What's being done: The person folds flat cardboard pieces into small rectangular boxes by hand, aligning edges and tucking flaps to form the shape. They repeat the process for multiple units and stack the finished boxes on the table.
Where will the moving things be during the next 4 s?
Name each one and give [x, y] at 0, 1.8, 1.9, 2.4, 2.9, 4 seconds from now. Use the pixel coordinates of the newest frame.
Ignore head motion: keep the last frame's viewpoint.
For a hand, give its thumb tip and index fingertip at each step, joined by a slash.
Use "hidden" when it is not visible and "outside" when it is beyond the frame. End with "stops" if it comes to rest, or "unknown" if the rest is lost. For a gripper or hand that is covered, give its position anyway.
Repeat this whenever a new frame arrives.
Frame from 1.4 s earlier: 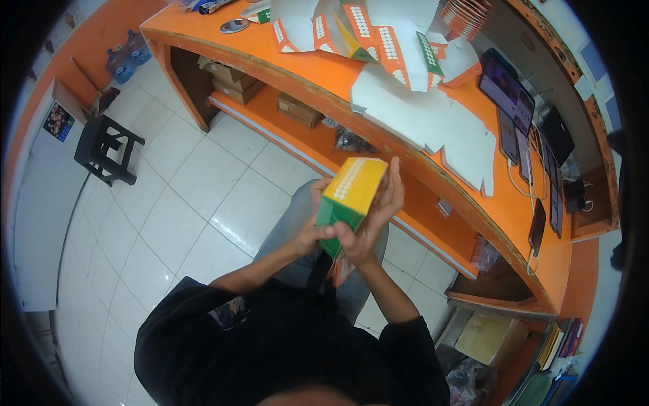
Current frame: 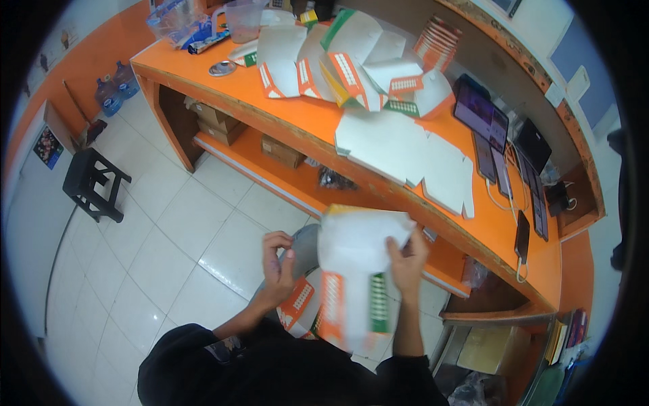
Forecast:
stack of nested cardboard boxes: [299, 308] [299, 308] [299, 308] [299, 308] [299, 308] [328, 293]
green, yellow and orange cardboard box: [357, 274] [303, 287] [303, 287] [303, 288] [301, 287] [339, 300]
left hand: [301, 257]/[293, 242] [324, 265]/[321, 254] [325, 265]/[321, 254] [321, 263]/[322, 254] [321, 265]/[321, 253] [333, 277]/[335, 254]
right hand: [388, 239]/[399, 219] [334, 260]/[331, 261] [334, 261]/[331, 260] [333, 263]/[329, 259] [328, 265]/[329, 261] [357, 277]/[369, 280]

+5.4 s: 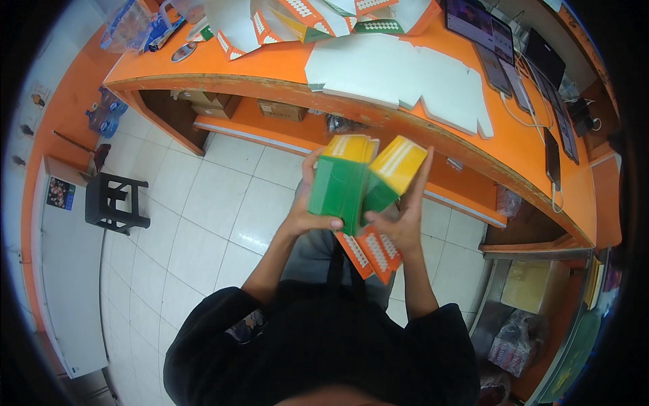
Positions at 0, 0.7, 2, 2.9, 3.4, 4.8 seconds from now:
stack of nested cardboard boxes: [342, 193] [332, 192] [253, 205] [258, 193] [284, 154] [255, 174]
green, yellow and orange cardboard box: [390, 193] [464, 173] hidden hidden hidden hidden
green, yellow and orange cardboard box: [304, 10] [304, 10] outside outside [342, 173] hidden
green, yellow and orange cardboard box: [330, 20] [330, 20] [330, 20] [330, 20] [330, 20] [331, 7]
left hand: [337, 226]/[327, 159] [333, 225]/[316, 177] [255, 235]/[250, 194] [258, 214]/[261, 180] [298, 201]/[303, 166] [265, 202]/[254, 161]
right hand: [369, 212]/[432, 154] [435, 195]/[468, 153] outside outside [326, 192]/[385, 89] [309, 35]/[305, 7]

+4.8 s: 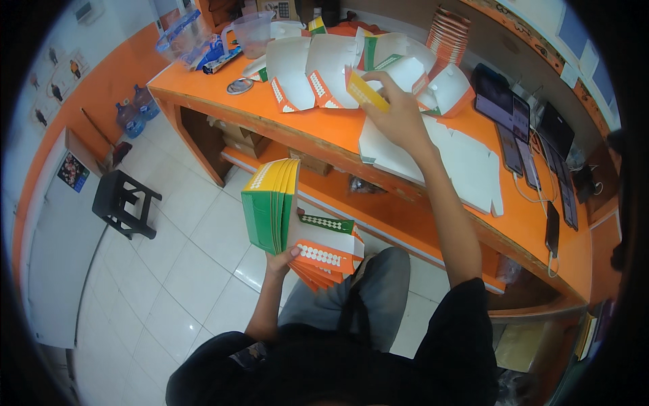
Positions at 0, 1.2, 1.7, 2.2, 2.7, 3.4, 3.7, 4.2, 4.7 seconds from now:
stack of nested cardboard boxes: [292, 223] [362, 325] [362, 325] hidden hidden hidden hidden hidden hidden
green, yellow and orange cardboard box: [387, 83] [379, 281] [367, 289] [360, 307] [361, 311] [358, 309] stops
left hand: [298, 250]/[290, 210] [362, 304]/[363, 269] [343, 276]/[365, 265] [348, 273]/[374, 271] [370, 292]/[379, 287] [368, 287]/[375, 279] [370, 284]/[374, 277] [369, 287]/[370, 280] [367, 282]/[369, 276]
right hand: [365, 107]/[365, 78] [374, 277]/[386, 260] [378, 276]/[386, 265] [377, 288]/[377, 283] [380, 293]/[379, 290] [376, 284]/[374, 284] [376, 284]/[375, 284] [374, 281]/[372, 281] [371, 285]/[369, 280]

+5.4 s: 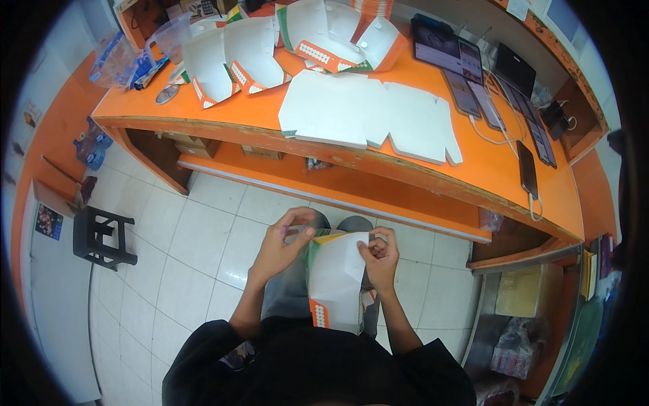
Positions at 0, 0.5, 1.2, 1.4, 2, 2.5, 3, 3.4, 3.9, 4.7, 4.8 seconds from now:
stack of nested cardboard boxes: hidden hidden [328, 277] [332, 275] [326, 274] [345, 246] [273, 223] [239, 235] [216, 210] [325, 215] [329, 212]
green, yellow and orange cardboard box: [337, 279] [337, 281] [372, 256] [390, 253] [352, 276] hidden hidden hidden hidden hidden hidden
green, yellow and orange cardboard box: [309, 32] [309, 32] [309, 32] [309, 32] [309, 32] [309, 32] [309, 32] [311, 30] outside hidden hidden
left hand: [317, 235]/[315, 218] [330, 246]/[341, 240] [317, 236]/[315, 226] [322, 273]/[307, 247] [330, 282]/[316, 245] [323, 281]/[307, 232] [288, 279]/[291, 239] [231, 258]/[254, 228] [221, 239]/[240, 207] [335, 287]/[336, 244] [326, 288]/[328, 243]
right hand: [356, 245]/[364, 238] [327, 276]/[350, 246] [361, 253]/[391, 222] [379, 254]/[406, 219] [335, 270]/[362, 243] [335, 247]/[379, 209] [284, 239]/[290, 180] [292, 35]/outside outside [301, 256]/[307, 212] [303, 249]/[311, 205]

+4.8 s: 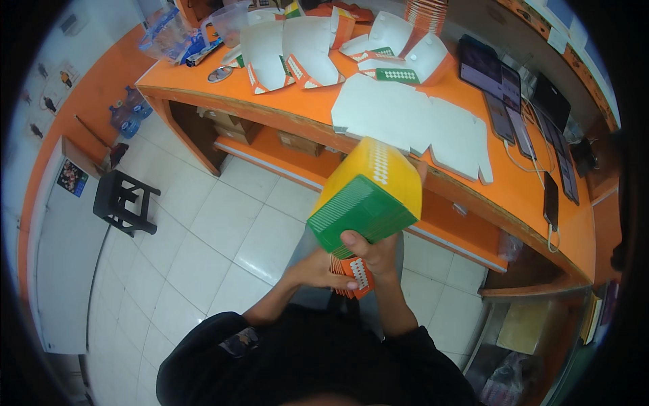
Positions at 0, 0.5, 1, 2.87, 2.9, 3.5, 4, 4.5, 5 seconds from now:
stack of nested cardboard boxes: [365, 208] [271, 210] [263, 226] [329, 192] [328, 190] [251, 191] [268, 180] [329, 191] [317, 193]
green, yellow and orange cardboard box: [416, 61] [416, 61] [416, 61] [416, 61] [416, 61] [419, 63] [460, 56] [380, 204] hidden
left hand: [348, 282]/[357, 240] [250, 253]/[271, 200] [218, 250]/[236, 208] [331, 230]/[308, 180] [334, 237]/[317, 186] [265, 212]/[260, 224] [277, 204]/[274, 207] [343, 244]/[347, 216] [301, 208]/[311, 197]
right hand: [338, 237]/[351, 198] [264, 233]/[277, 154] [267, 27]/outside [320, 201]/[367, 150] [318, 198]/[367, 147] [423, 48]/[450, 36] [460, 43]/[464, 35] [361, 168]/[370, 155] [347, 176]/[366, 130]

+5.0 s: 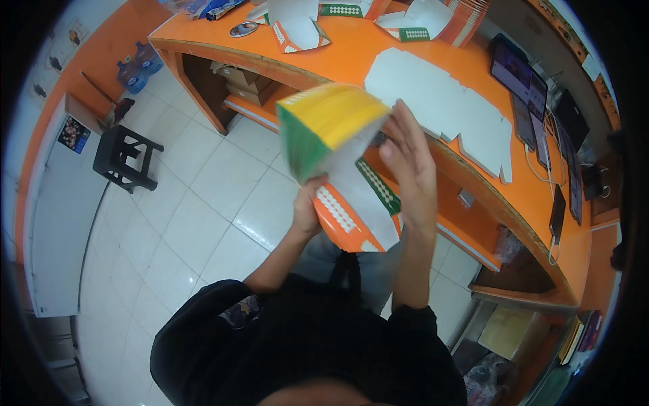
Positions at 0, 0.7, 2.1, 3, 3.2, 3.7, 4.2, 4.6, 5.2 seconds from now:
stack of nested cardboard boxes: [337, 162] [294, 138] [327, 136] [359, 155] [352, 151] [257, 141] [260, 135] [289, 123] [355, 151]
green, yellow and orange cardboard box: [297, 24] [297, 24] [360, 170] hidden hidden hidden hidden hidden hidden
green, yellow and orange cardboard box: [418, 22] [418, 22] [418, 22] [418, 22] [418, 22] [419, 17] [414, 5] [352, 144] [410, 181]
left hand: [318, 176]/[329, 166] [292, 174]/[309, 151] [330, 182]/[323, 152] [344, 230]/[354, 194] [338, 244]/[353, 206] [283, 165]/[275, 153] [275, 160]/[271, 150] [317, 177]/[320, 161] [361, 203]/[342, 172]
right hand: [380, 149]/[401, 106] [307, 230]/[328, 162] [315, 216]/[323, 175] [323, 208]/[333, 174] [307, 208]/[323, 166] [372, 26]/[379, 20] [406, 24]/[400, 12] [385, 222]/[355, 212] [378, 186]/[448, 153]

